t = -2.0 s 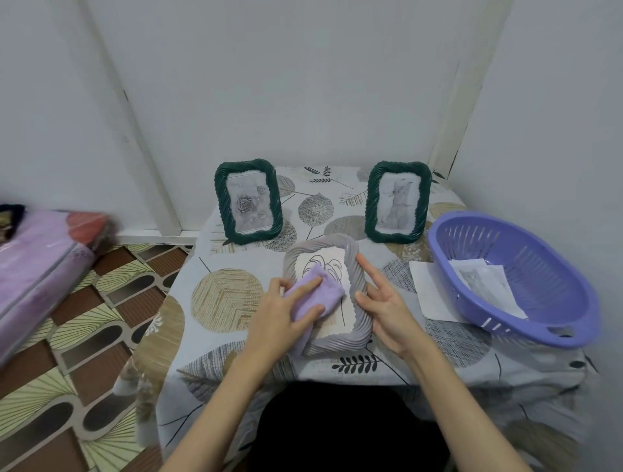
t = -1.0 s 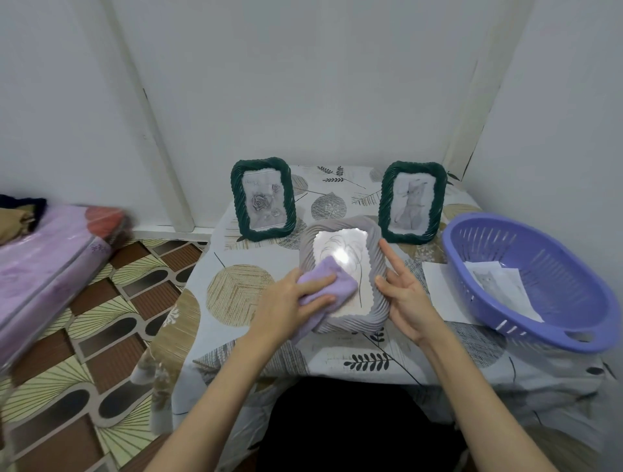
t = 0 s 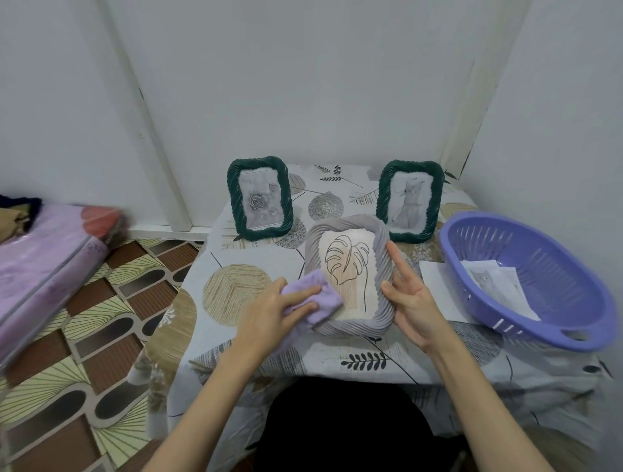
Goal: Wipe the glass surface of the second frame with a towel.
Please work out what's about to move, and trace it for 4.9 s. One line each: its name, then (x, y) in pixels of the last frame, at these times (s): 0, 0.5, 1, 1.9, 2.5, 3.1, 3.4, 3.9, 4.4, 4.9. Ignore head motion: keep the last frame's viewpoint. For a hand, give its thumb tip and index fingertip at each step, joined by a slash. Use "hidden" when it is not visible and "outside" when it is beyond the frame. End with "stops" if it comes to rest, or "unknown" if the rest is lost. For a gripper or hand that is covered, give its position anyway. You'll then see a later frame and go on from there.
purple towel: (311, 300) (315, 275) (329, 298) (265, 296) (284, 273) (302, 283) (302, 279) (295, 290) (300, 287) (273, 282)
grey frame with leaf drawing: (349, 276) (333, 288) (348, 276) (349, 264) (348, 266) (342, 269) (333, 271) (336, 277) (337, 270) (339, 278)
left hand: (318, 301)/(319, 284) (322, 272)/(316, 249) (336, 308)/(337, 295) (271, 288)/(257, 278) (276, 276)/(270, 255) (311, 298)/(318, 282) (322, 301)/(320, 279) (311, 292)/(307, 269) (312, 303)/(316, 293) (281, 278)/(288, 268)
right hand: (377, 289)/(377, 244) (361, 296)/(359, 252) (381, 291)/(382, 246) (379, 279)/(384, 235) (373, 280)/(380, 238) (368, 281)/(371, 238) (359, 281)/(363, 239) (362, 287)/(365, 243) (366, 282)/(366, 238) (366, 290)/(368, 246)

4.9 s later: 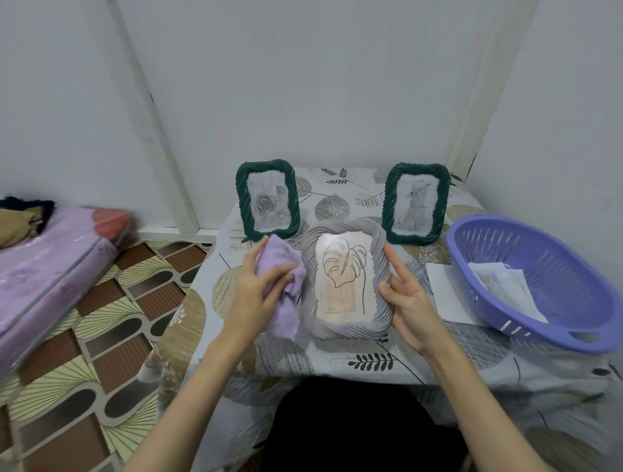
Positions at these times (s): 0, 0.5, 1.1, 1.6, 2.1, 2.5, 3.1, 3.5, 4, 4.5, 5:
purple towel: (281, 282) (301, 286) (298, 291) (296, 297) (273, 309) stops
grey frame with leaf drawing: (347, 278) (336, 276) (340, 268) (337, 270) (340, 278) (348, 269) (354, 260) (343, 207) (333, 186) (339, 196) (340, 198)
left hand: (290, 278)/(296, 269) (314, 300)/(315, 296) (309, 303)/(312, 300) (307, 303)/(308, 301) (280, 294)/(277, 282) (313, 273)/(303, 241) (331, 273)/(315, 226) (323, 218)/(315, 180) (317, 198)/(309, 164) (320, 207)/(316, 172) (322, 210)/(316, 175)
right hand: (374, 290)/(375, 247) (356, 285)/(365, 245) (363, 284)/(369, 240) (359, 282)/(368, 241) (370, 291)/(373, 246) (379, 284)/(381, 236) (376, 251)/(394, 206) (362, 189)/(367, 159) (352, 168)/(352, 144) (358, 178)/(357, 157) (360, 179)/(361, 158)

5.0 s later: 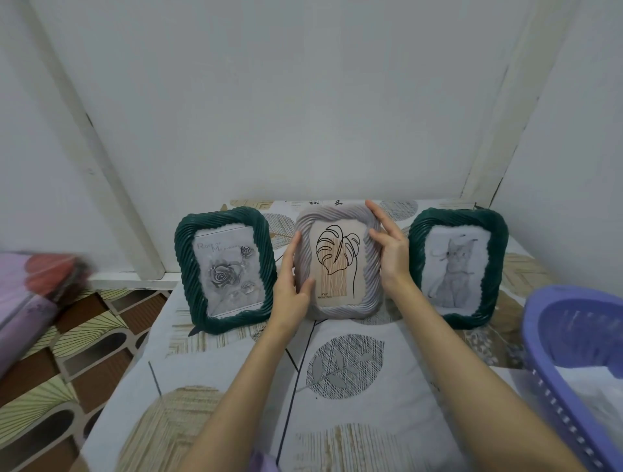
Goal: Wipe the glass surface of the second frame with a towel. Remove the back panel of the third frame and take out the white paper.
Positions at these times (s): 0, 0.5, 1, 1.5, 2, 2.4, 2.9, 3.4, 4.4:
green picture frame: (457, 268) (457, 268) (457, 268) (453, 268) (433, 288) (437, 351) (365, 448) outside outside
white paper with grey sketch: (457, 268) (457, 268) (457, 268) (454, 268) (433, 288) (433, 350) hidden hidden hidden
left hand: (312, 279)/(301, 230) (312, 278)/(301, 230) (325, 271)/(315, 225) (417, 293)/(422, 229) (381, 313)/(395, 237) (372, 391)/(360, 290) (393, 449)/(317, 343) outside/(316, 363) (361, 469)/(319, 402)
right hand: (367, 233)/(367, 201) (366, 234)/(367, 202) (395, 251)/(401, 207) (473, 302)/(495, 244) (458, 334)/(491, 259) (502, 391)/(568, 293) outside/(420, 431) outside/(430, 381) outside/(421, 415)

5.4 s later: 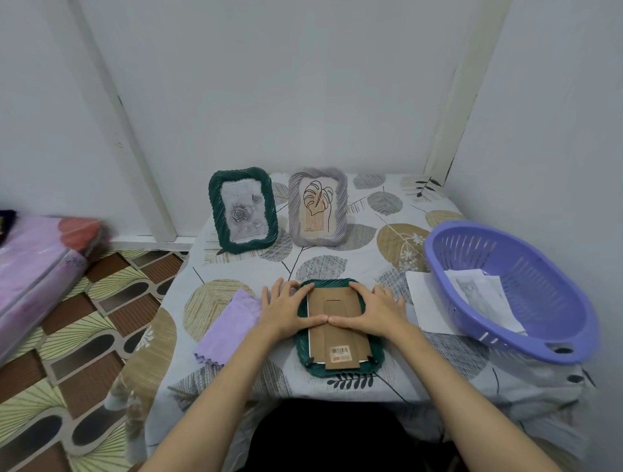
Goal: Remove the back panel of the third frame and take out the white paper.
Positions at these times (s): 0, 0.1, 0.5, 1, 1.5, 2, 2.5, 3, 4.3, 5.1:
green picture frame: (338, 327) (339, 326) (337, 327) (331, 311) (331, 311) (331, 311) (320, 316) stops
brown back panel: (337, 326) (338, 325) (337, 326) (330, 311) (330, 311) (331, 311) (318, 316) (317, 311) (336, 292) (384, 320)
left hand: (326, 315)/(312, 281) (327, 313)/(312, 280) (321, 372)/(317, 307) (314, 356)/(308, 328) (318, 355)/(310, 335) (315, 352)/(311, 341) (306, 360)/(305, 325) (319, 332)/(298, 293) (320, 338)/(299, 284) (284, 307)/(290, 292)
right hand: (329, 317)/(350, 282) (331, 316)/(354, 279) (362, 388)/(357, 321) (348, 354)/(352, 327) (351, 352)/(355, 335) (347, 357)/(356, 349) (342, 368)/(345, 332) (321, 314)/(340, 287) (358, 285)/(363, 272) (373, 312)/(399, 303)

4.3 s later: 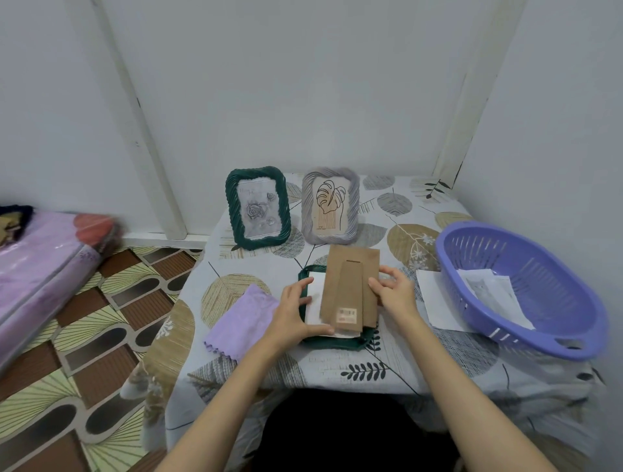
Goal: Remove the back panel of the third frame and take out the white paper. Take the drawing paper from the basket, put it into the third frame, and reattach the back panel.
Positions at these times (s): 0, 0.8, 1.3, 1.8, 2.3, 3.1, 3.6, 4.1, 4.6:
brown back panel: (349, 288) (396, 316) stops
white paper with grey sketch: (315, 304) (315, 304) (315, 304) (332, 305) (372, 277) (457, 297) (445, 307) stops
cat drawing paper: (493, 297) (493, 297) (493, 297) (493, 297) (493, 297) (493, 297) (493, 297) (490, 292) (520, 269)
purple plastic basket: (519, 288) (519, 288) (519, 288) (519, 288) (516, 285) (536, 278) (520, 285) stops
left hand: (334, 332)/(314, 280) (298, 302)/(304, 288) (318, 305)/(298, 293) (320, 309)/(308, 275) (350, 287)/(350, 259) (446, 303)/(433, 273) (452, 262)/(442, 246) (469, 279)/(452, 250) (470, 278)/(455, 249)
right hand: (370, 282)/(375, 269) (385, 309)/(410, 301) (344, 301)/(357, 290) (334, 313)/(351, 294) (456, 301)/(449, 279) (506, 293)/(496, 267) (476, 306)/(467, 282) (501, 322)/(516, 295) (536, 271)/(537, 283)

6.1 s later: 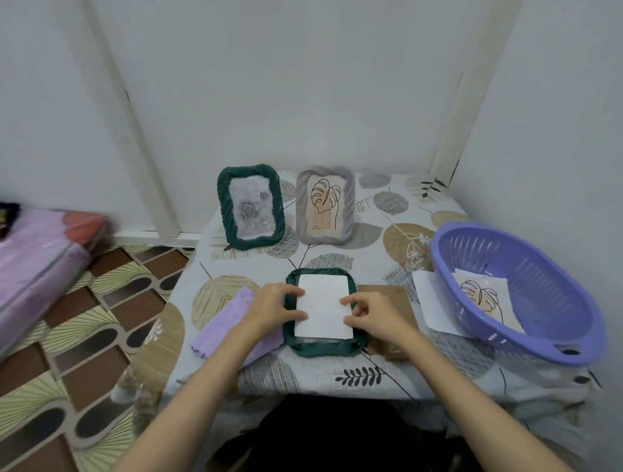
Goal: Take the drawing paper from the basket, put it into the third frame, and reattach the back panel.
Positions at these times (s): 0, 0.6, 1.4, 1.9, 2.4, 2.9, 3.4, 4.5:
brown back panel: (387, 317) (387, 317) (387, 317) (386, 320) (382, 294) (338, 308) (327, 309) (326, 311)
cat drawing paper: (323, 306) (322, 311) (320, 310) (307, 313) (307, 313) (307, 313) (307, 313) hidden
left hand: (307, 316)/(303, 293) (308, 324)/(303, 298) (309, 332)/(304, 292) (312, 335)/(303, 294) (317, 335)/(306, 295) (318, 332)/(310, 295) (309, 318)/(301, 290) (305, 316)/(301, 292)
right hand: (345, 318)/(340, 300) (345, 327)/(340, 309) (337, 313)/(337, 291) (375, 313)/(404, 314) (374, 293)/(389, 265) (328, 304)/(341, 287) (313, 304)/(335, 292) (311, 304)/(339, 296)

